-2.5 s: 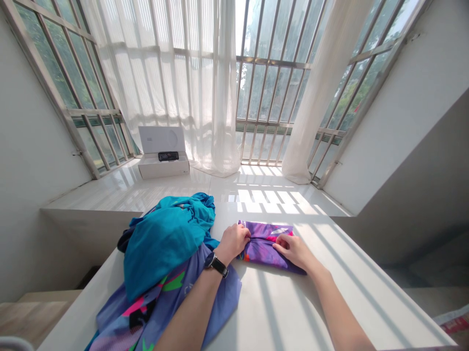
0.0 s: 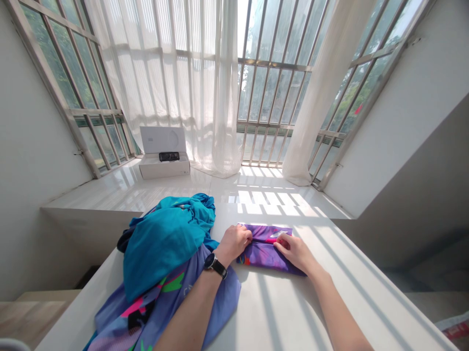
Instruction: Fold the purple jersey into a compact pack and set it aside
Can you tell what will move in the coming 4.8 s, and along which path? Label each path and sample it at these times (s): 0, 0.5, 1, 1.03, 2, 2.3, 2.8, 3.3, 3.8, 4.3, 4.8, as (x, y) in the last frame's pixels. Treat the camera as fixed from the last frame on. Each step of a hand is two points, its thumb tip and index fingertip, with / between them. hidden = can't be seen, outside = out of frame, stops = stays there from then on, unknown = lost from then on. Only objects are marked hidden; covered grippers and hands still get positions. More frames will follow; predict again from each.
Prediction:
left hand: (249, 239)/(251, 242) (249, 239)/(250, 240) (246, 240)/(249, 242) (245, 240)/(248, 242) (242, 242)/(246, 241) (241, 237)/(243, 238) (240, 240)/(244, 243) (239, 242)/(244, 245) (241, 241)/(243, 245) (250, 243)/(251, 245) (250, 242)/(251, 246)

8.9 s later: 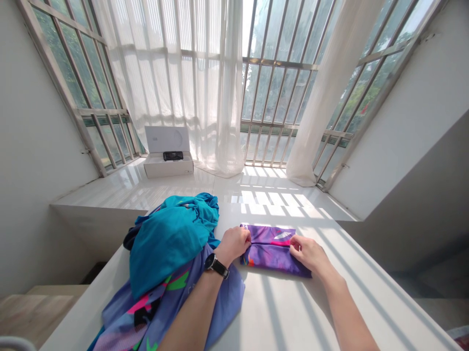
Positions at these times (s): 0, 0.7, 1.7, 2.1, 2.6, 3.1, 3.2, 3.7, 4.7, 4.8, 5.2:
folded purple jersey: (272, 250) (271, 248) (282, 253) (312, 305) outside (366, 343) (339, 298) (295, 267) (279, 259) stops
left hand: (248, 242)/(249, 244) (247, 240)/(249, 243) (313, 281)/(292, 244) outside/(310, 278) outside/(314, 347) (263, 239)/(276, 245) (267, 232)/(281, 239) (260, 229)/(263, 230) (252, 233)/(246, 222) (249, 234)/(245, 221) (249, 237)/(250, 229)
right hand: (293, 247)/(292, 250) (289, 246)/(291, 251) (288, 245)/(288, 249) (312, 228)/(308, 232) (304, 229)/(298, 234) (314, 239)/(285, 253) (316, 248)/(286, 252) (277, 247)/(280, 244) (276, 227)/(278, 229) (276, 229)/(278, 227) (277, 238)/(282, 230)

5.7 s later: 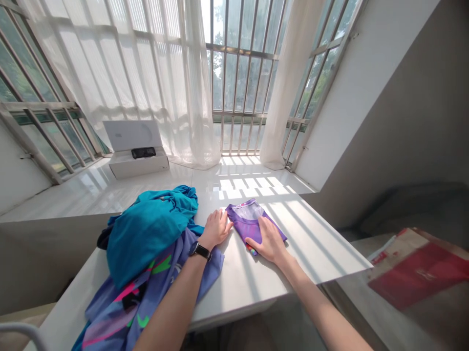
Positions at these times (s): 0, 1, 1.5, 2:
folded purple jersey: (254, 226) (290, 202) (289, 200) (299, 199)
right hand: (248, 236)/(257, 216) (290, 208)/(305, 205) (291, 205)/(305, 197) (224, 216)/(228, 224)

